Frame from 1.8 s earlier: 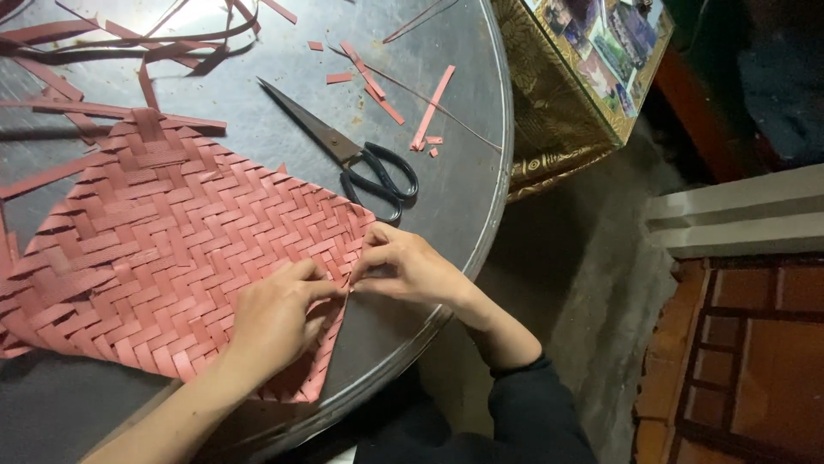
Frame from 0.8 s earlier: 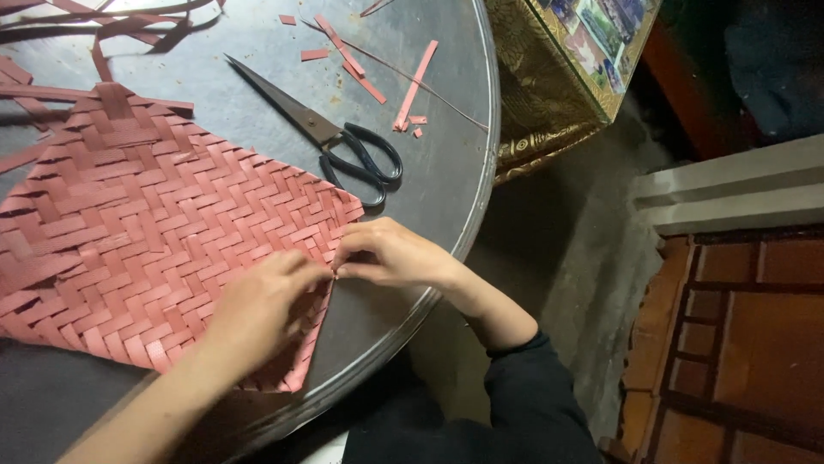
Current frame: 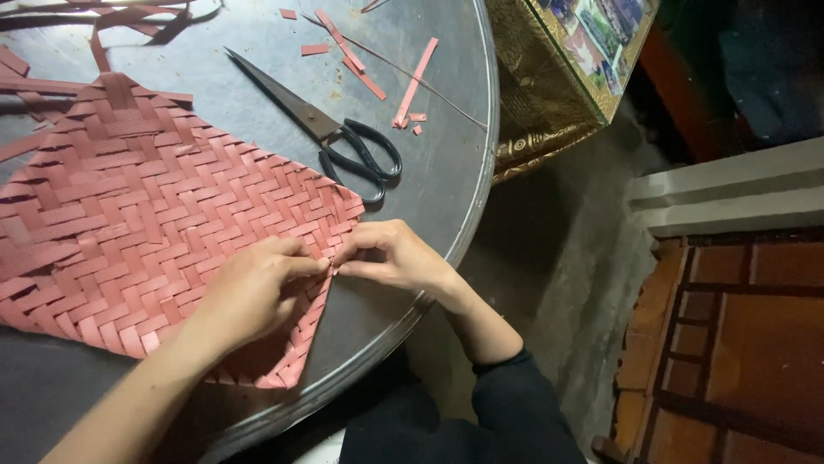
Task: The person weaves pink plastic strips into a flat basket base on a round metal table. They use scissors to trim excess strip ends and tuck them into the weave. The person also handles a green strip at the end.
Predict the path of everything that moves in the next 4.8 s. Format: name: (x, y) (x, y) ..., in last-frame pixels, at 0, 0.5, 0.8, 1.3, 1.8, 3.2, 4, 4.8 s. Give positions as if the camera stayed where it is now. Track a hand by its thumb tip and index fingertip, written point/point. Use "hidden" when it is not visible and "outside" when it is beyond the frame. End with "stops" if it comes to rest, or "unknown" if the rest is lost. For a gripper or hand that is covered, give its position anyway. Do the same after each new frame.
pink woven basket base: (161, 226) (161, 229) (155, 243) (163, 235) (170, 221) (219, 232) (210, 254) (216, 229)
left hand: (296, 298)/(322, 283) (329, 313)/(326, 273) (327, 321)/(321, 281) (331, 320)/(311, 295) (328, 287)/(320, 302) (260, 379)/(280, 294) (275, 353)/(245, 277) (283, 369)/(245, 265)
right hand: (336, 274)/(334, 267) (339, 269)/(334, 263) (334, 275)/(327, 264) (334, 278)/(331, 271) (357, 224)/(354, 203) (215, 139)/(191, 61) (227, 170)/(175, 153) (233, 203)/(232, 202)

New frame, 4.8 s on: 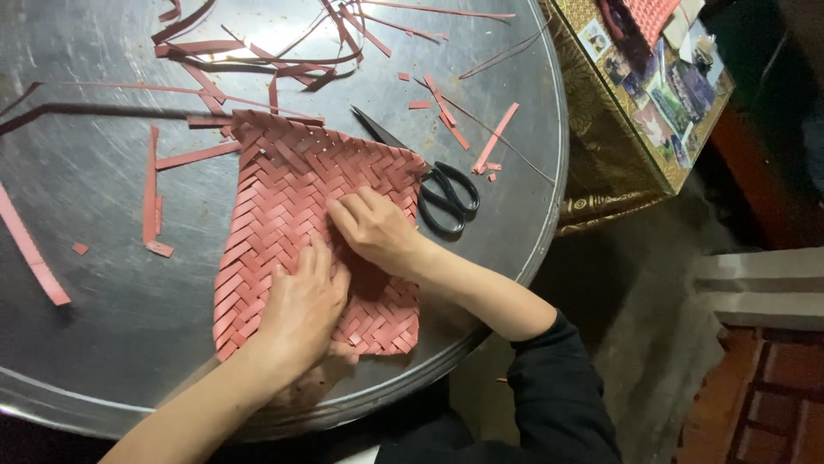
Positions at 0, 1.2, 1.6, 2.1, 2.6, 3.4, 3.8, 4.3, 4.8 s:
pink woven basket base: (322, 232) (331, 282) (332, 284) (339, 289) (345, 289) (344, 291) (349, 294) (341, 290) (334, 288)
left hand: (350, 362)/(337, 266) (257, 167)/(253, 158) (245, 169)/(246, 143) (260, 183)/(266, 163) (261, 185)/(276, 153) (254, 168)/(271, 160) (272, 193)/(268, 154) (257, 194)/(249, 138) (229, 218)/(253, 202)
right hand: (340, 213)/(338, 213) (298, 198)/(298, 184) (296, 202)/(294, 183) (296, 219)/(296, 189) (309, 200)/(294, 196) (307, 205)/(290, 202) (318, 190)/(304, 191) (348, 198)/(343, 153) (365, 173)/(371, 175)

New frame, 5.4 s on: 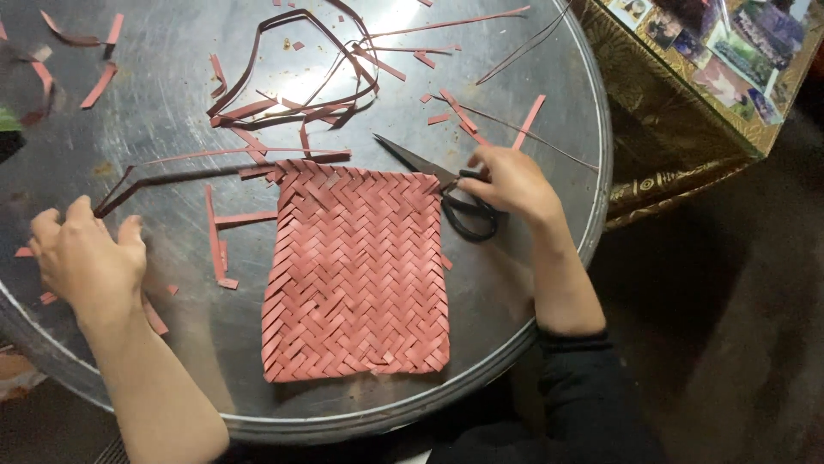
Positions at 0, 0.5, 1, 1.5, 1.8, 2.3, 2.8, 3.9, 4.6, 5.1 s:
pink woven basket base: (358, 271) (358, 271) (358, 271) (361, 277) (226, 273) (177, 281) stops
long pink plastic strip: (129, 168) (115, 219) (235, 178) (506, 110) (513, 115) (479, 146) (476, 163) (386, 266) (309, 295) (274, 265)
curved pink plastic strip: (296, 113) (296, 113) (296, 113) (296, 113) (296, 113) (327, 109) (379, 163) (294, 231) (343, 299) (377, 256)
left hand: (134, 221)/(97, 214) (100, 213)/(93, 191) (335, 238)/(336, 247) (369, 346)/(393, 287) (244, 326)/(265, 286) (309, 119)/(317, 109) (363, 176)/(353, 131) (410, 323)/(413, 288) (173, 230)/(246, 225) outside/(30, 272)
right hand: (461, 186)/(474, 174) (469, 207)/(476, 188) (413, 213)/(399, 202) (487, 136)/(469, 164) (500, 128)/(481, 145) (466, 144)/(446, 178) (463, 155)/(440, 189) (386, 240)/(369, 239) (373, 297)/(377, 322) (443, 247)/(438, 274)

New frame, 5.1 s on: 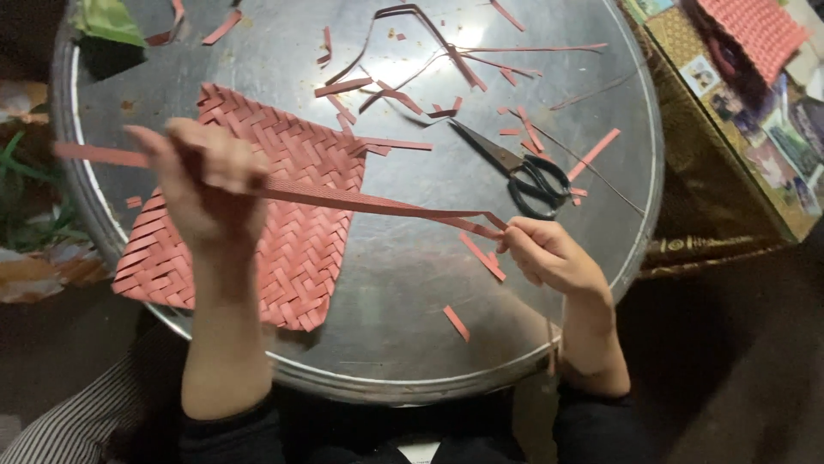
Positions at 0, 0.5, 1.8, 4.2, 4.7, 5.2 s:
long pink plastic strip: (373, 206) (476, 358) (428, 343) (445, 246) (438, 256) (438, 256)
curved pink plastic strip: (457, 223) (521, 395) (448, 371) (499, 212) (515, 184) (515, 184)
right hand: (507, 233)/(496, 258) (571, 351)/(570, 367) (455, 360)/(442, 364) (514, 263)/(506, 260) (381, 399)/(385, 387) outside

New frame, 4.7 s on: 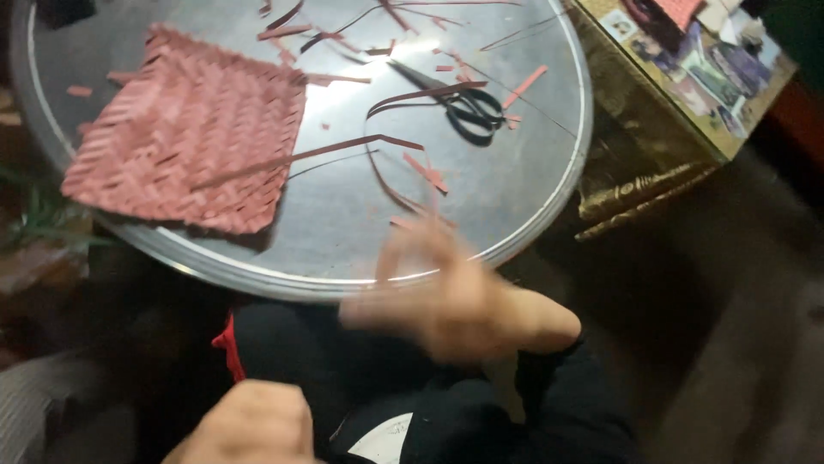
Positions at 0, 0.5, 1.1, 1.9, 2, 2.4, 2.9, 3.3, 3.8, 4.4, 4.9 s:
pink woven basket base: (193, 135) (193, 135) (193, 135) (193, 135) (193, 135) (229, 134) (208, 155) (215, 165) (202, 172) stops
long pink plastic strip: (341, 146) (341, 146) (333, 135) (414, 62) stops
left hand: outside (329, 262)/(305, 236) (317, 252)/(302, 257) (249, 246)/(208, 242) (220, 244)/(166, 248) (195, 225)/(134, 216) (123, 204)/(61, 206) (120, 209)/(69, 193) (102, 204)/(67, 172) (111, 181)/(96, 147) (129, 177)/(67, 139)
right hand: (325, 315)/(323, 295) outside (378, 169)/(373, 146) (324, 90)/(328, 88) (299, 82)/(306, 73) (276, 88)/(287, 36) (295, 136)/(324, 122) (309, 155)/(315, 121) (314, 179)/(316, 152) (312, 179)/(312, 164) (281, 191)/(287, 158)

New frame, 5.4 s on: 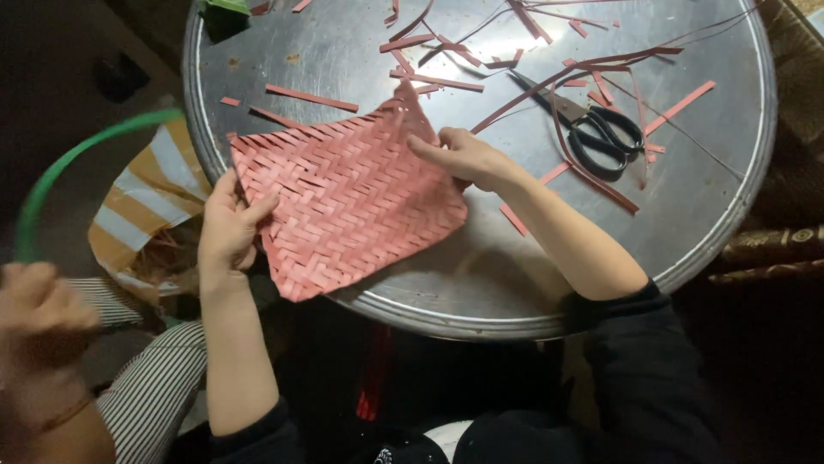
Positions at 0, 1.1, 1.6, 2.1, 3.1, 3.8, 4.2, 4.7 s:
pink woven basket base: (348, 196) (369, 237) (368, 216) (385, 193) stops
long green plastic strip: (71, 157) (71, 157) (71, 157) (71, 157) outside outside outside outside
left hand: (284, 195)/(255, 166) (303, 177)/(294, 150) (289, 165)/(276, 152) (214, 197)/(166, 206) outside (220, 456)/(237, 405) outside outside/(347, 441)
right hand: (406, 143)/(435, 168) (420, 187)/(388, 140) (419, 170)/(428, 147) (444, 144)/(453, 102) outside/(348, 457) outside outside outside/(371, 462)

